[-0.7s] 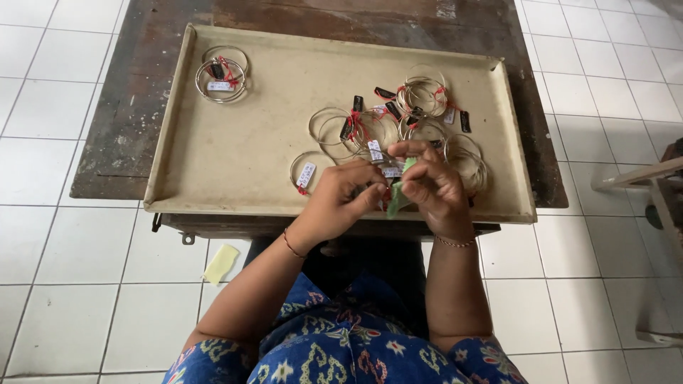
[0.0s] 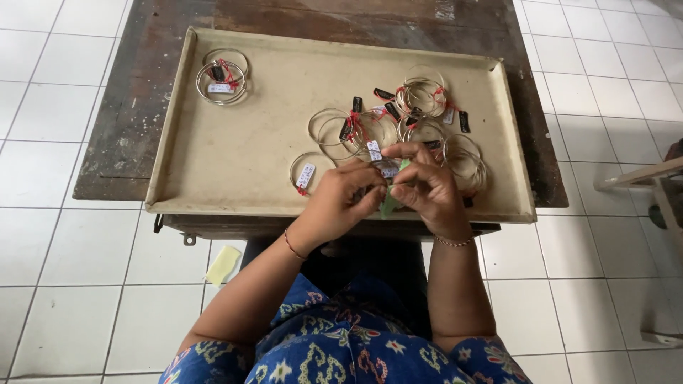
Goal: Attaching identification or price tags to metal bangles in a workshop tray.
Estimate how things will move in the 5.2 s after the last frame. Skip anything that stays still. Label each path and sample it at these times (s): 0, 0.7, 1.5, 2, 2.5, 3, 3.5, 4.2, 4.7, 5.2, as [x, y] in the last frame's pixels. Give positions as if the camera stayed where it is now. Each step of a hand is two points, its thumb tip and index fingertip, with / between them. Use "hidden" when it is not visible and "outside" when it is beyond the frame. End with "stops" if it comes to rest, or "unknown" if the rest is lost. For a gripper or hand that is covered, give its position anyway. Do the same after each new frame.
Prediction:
left hand: [385, 191]/[383, 194] [375, 182]/[375, 194] [373, 180]/[374, 193] [375, 180]/[375, 191] [376, 181]/[377, 193] [385, 189]/[382, 193] [381, 180]/[390, 169] [382, 183]/[384, 185] [373, 173]/[373, 183] [370, 168]/[371, 179]
right hand: [393, 192]/[397, 192] [409, 181]/[405, 186] [409, 179]/[405, 183] [406, 182]/[402, 185] [408, 185]/[405, 188] [393, 192]/[395, 194] [404, 181]/[405, 185] [394, 190]/[397, 191] [408, 184]/[405, 187] [408, 185]/[404, 193]

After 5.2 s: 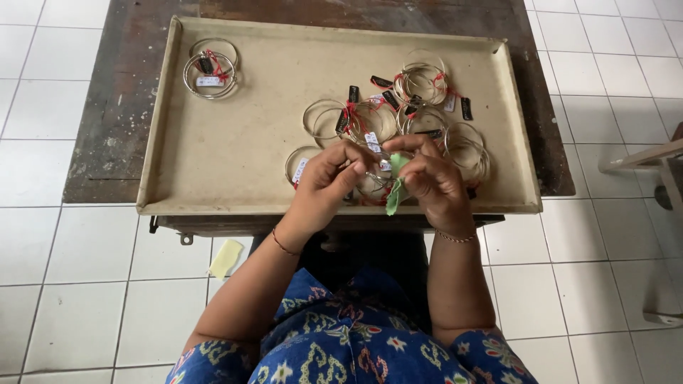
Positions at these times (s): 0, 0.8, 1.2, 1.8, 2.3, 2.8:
small green cloth: [397, 187] [402, 187] [400, 192] [390, 172] [383, 188] [386, 185]
left hand: [366, 163]/[368, 174] [377, 166]/[376, 177] [377, 166]/[377, 174] [374, 163]/[373, 171] [386, 169]/[381, 174] [381, 164]/[377, 173]
right hand: [408, 179]/[403, 187] [417, 169]/[405, 183] [410, 169]/[405, 189] [404, 169]/[417, 159] [387, 181]/[390, 182] [393, 177]/[396, 179]

